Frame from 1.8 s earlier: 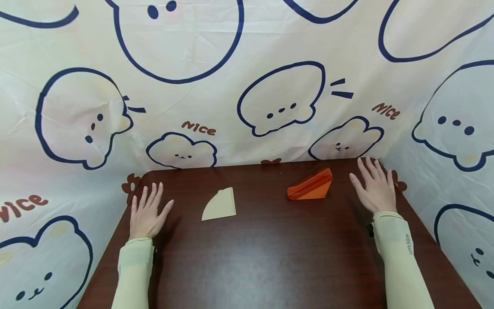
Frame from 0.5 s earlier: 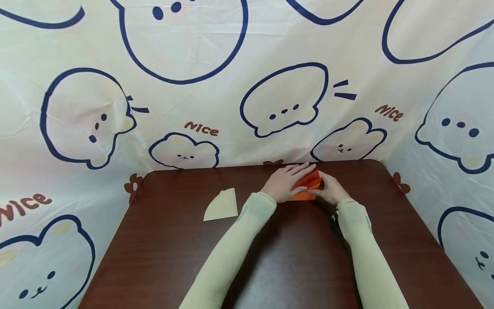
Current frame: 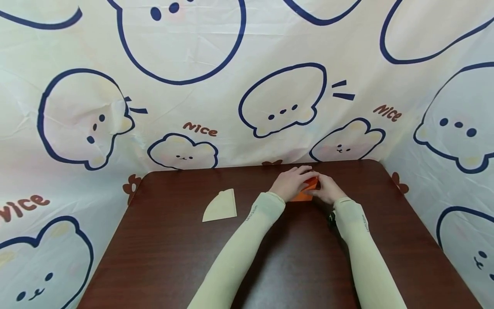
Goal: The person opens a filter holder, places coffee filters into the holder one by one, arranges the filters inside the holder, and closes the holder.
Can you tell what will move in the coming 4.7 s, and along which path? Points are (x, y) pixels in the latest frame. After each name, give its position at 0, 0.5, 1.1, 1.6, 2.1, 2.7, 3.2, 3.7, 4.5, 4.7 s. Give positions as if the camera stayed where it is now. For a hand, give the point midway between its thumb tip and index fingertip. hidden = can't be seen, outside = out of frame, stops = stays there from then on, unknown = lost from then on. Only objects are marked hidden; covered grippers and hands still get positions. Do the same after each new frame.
left hand: (308, 180) (303, 177) (283, 170) (266, 172) (254, 177) (252, 178) (252, 178) (236, 179) (211, 206) (210, 209)

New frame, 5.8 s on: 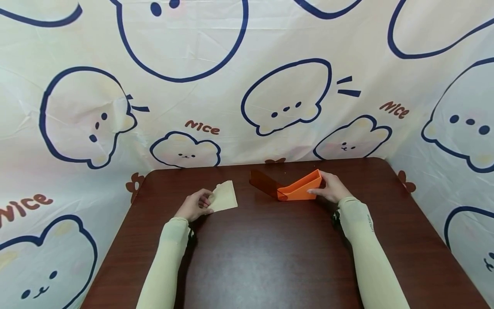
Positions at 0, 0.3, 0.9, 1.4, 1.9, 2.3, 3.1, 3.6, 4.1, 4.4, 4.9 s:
beige paper coffee filter: (224, 197) (223, 196) (226, 200) (223, 197) (229, 184) (232, 176) (253, 172) (256, 174) (261, 172) (264, 173) (265, 172)
left hand: (208, 203) (207, 202) (207, 196) (205, 191) (208, 179) (209, 170) (233, 165) (237, 166) (237, 172) (240, 172) (246, 171)
right hand: (304, 185) (304, 184) (304, 185) (304, 185) (305, 178) (305, 168) (269, 165) (269, 168) (271, 163) stops

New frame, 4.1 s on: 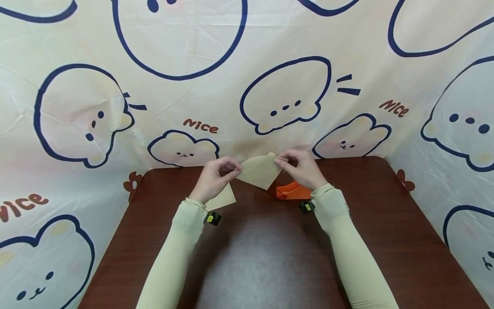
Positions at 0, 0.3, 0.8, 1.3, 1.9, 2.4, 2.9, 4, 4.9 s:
orange filter holder with hinged lid: (293, 191) (293, 191) (293, 191) (293, 191) (293, 191) (293, 191) (293, 191) (293, 191) (304, 187)
beige paper coffee filter: (260, 171) (263, 172) (264, 171) (267, 169) (278, 167) (291, 168) (299, 169) (303, 176) (303, 179)
left hand: (236, 171) (238, 171) (245, 170) (248, 170) (264, 168) (277, 167) (285, 169) (290, 178) (289, 181)
right hand: (270, 162) (269, 161) (271, 162) (277, 163) (286, 161) (297, 160) (307, 162) (310, 170) (308, 173)

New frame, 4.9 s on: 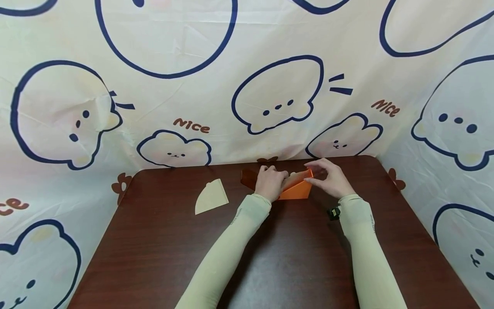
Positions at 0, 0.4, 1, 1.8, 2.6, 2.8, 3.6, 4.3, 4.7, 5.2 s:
beige paper coffee filter: (212, 197) (212, 197) (212, 197) (212, 197) (212, 197) (212, 197) (210, 194) (210, 186) (212, 193) (216, 194)
left hand: (282, 181) (281, 180) (282, 179) (270, 169) (225, 167) (211, 173) (202, 198) (203, 188) (199, 190) (202, 195)

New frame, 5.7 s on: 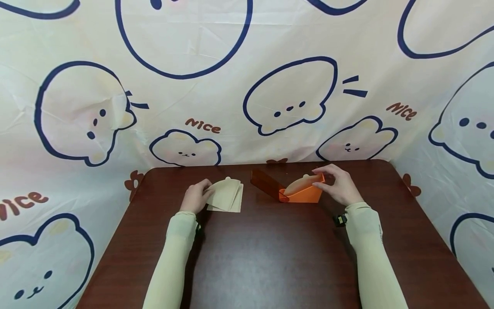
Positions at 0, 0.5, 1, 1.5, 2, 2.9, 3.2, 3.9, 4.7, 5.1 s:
beige paper coffee filter: (225, 193) (224, 185) (229, 173) (246, 169) (262, 170) (281, 168) (287, 166) (301, 170) (305, 176) (305, 178)
left hand: (209, 190) (209, 182) (209, 169) (226, 163) (244, 165) (259, 169) (263, 170) (277, 175) (285, 181) (287, 181)
right hand: (309, 178) (310, 178) (310, 170) (286, 159) (273, 170) (290, 159) (296, 158) (308, 161) (314, 169) (312, 171)

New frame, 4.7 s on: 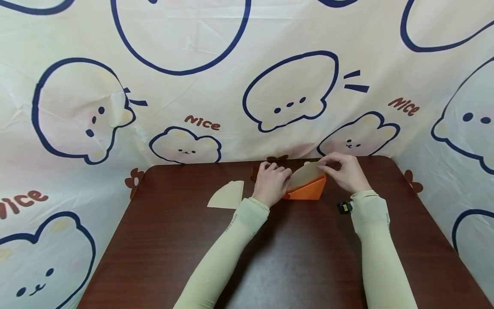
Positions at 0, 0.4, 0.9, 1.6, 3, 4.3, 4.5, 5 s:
beige paper coffee filter: (306, 173) (305, 175) (304, 178) (303, 180) stops
beige paper coffee filter: (228, 196) (228, 196) (228, 196) (228, 196) hidden (224, 189) (219, 180) (220, 179)
left hand: (286, 178) (288, 178) (285, 182) (282, 189) (249, 166) (211, 195) (211, 189) (209, 178)
right hand: (314, 166) (312, 168) (311, 172) (307, 174) stops

